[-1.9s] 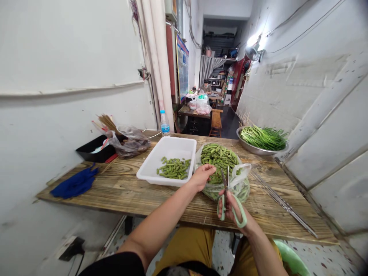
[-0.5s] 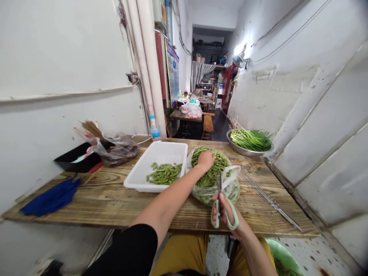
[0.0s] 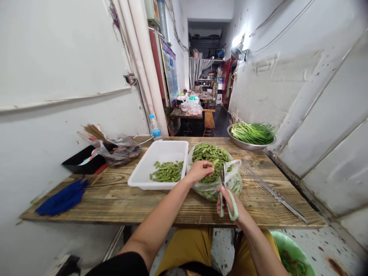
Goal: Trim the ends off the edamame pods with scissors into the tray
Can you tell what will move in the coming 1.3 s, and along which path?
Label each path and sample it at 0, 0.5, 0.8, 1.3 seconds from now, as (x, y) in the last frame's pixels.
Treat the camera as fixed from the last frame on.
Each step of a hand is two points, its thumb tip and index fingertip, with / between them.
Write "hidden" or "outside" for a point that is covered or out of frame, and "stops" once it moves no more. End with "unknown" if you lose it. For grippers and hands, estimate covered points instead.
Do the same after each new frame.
green edamame pod: (214, 165) (211, 175) (208, 175) (202, 171)
left hand: (215, 169)/(215, 165) (210, 181)/(213, 174) (210, 181)/(208, 176) (210, 172)/(203, 172)
right hand: (221, 186)/(219, 193) (215, 189)/(216, 197) stops

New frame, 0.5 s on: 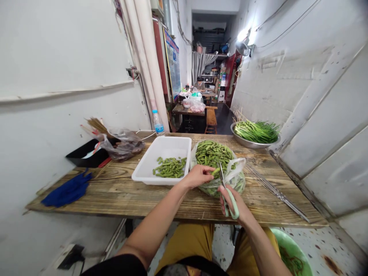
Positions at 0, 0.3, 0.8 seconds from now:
green edamame pod: (216, 172) (213, 172) (207, 168)
left hand: (214, 178)/(217, 171) (214, 178)/(212, 173) (215, 169)/(207, 169)

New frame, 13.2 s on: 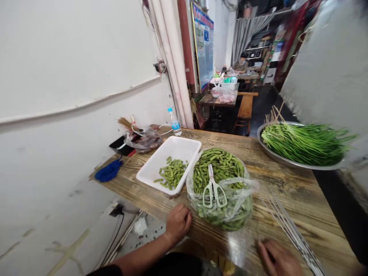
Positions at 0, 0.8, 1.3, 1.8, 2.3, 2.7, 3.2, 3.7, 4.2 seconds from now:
mint green scissors: (213, 188) (223, 205) (211, 226) (211, 219) (211, 213) (208, 212) (208, 212) (213, 212) (215, 214)
green edamame pod: hidden hidden (203, 179) (197, 197) (192, 187) (187, 190) (190, 187) hidden hidden
left hand: (188, 211)/(188, 217) (209, 162)/(211, 162) (203, 181)/(205, 177) (197, 203)/(204, 195) (193, 191)/(196, 188) (187, 191)/(189, 188) (190, 190)/(192, 187) (201, 173)/(202, 176) (207, 178)/(205, 178)
right hand: (260, 246)/(260, 253) (212, 213)/(219, 199) (198, 256)/(197, 231) unknown

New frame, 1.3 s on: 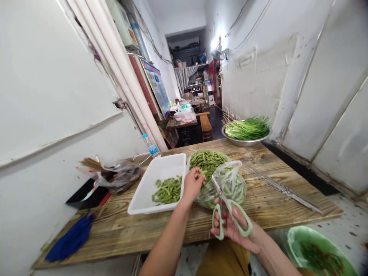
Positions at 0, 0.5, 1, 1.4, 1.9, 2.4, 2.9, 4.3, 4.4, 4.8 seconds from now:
mint green scissors: (225, 204) (223, 202) (220, 200) (218, 199) (218, 199) (222, 196) (223, 198) (235, 213) (238, 205) (242, 197)
green edamame pod: (202, 173) (205, 187) (197, 182) (196, 182) (197, 181) hidden hidden hidden hidden hidden
left hand: (204, 174)/(203, 172) (207, 190)/(209, 184) (200, 183)/(200, 181) (196, 181)/(196, 182) (197, 182)/(197, 181) (199, 171)/(200, 174) (205, 170)/(204, 172) (214, 178)/(214, 180) (222, 188)/(222, 189) (222, 212)/(228, 203)

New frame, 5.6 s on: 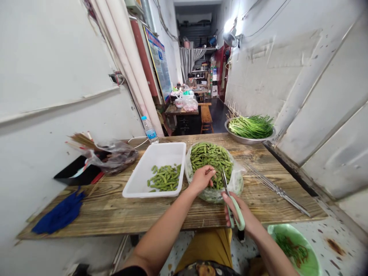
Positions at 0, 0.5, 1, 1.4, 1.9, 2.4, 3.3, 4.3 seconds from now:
green edamame pod: (213, 174) (216, 182) (211, 177) (215, 183) hidden hidden hidden hidden
green edamame pod: hidden hidden hidden hidden hidden (216, 167) (208, 172) hidden
left hand: (215, 171)/(216, 172) (218, 180)/(215, 186) (214, 175)/(212, 175) (219, 182)/(214, 181) (205, 170)/(208, 169) (217, 171)/(218, 171) (209, 168)/(205, 168) (190, 169)/(192, 164)
right hand: (221, 195)/(221, 195) (217, 196)/(217, 197) (219, 194)/(220, 200) (217, 194)/(219, 202) (234, 190)/(226, 195) (229, 193)/(227, 199) (220, 191)/(218, 197) (232, 187)/(224, 193)

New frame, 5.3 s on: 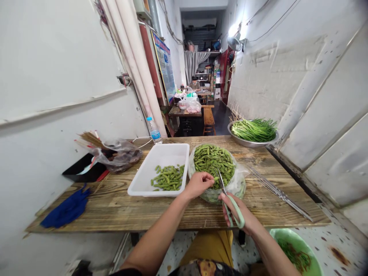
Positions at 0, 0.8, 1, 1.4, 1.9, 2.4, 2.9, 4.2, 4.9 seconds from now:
left hand: (215, 182)/(215, 182) (217, 176)/(211, 177) (217, 176)/(212, 178) (217, 180)/(213, 183) (193, 164)/(196, 163) (199, 160)/(201, 163) (216, 175)/(218, 174) (209, 170)/(203, 170) unknown
right hand: (220, 194)/(221, 201) (222, 196)/(220, 204) (221, 195)/(221, 204) (217, 194)/(216, 202) (224, 194)/(215, 199) (220, 204)/(218, 196) (222, 192)/(223, 200) (217, 196)/(220, 203) (225, 198)/(221, 204)

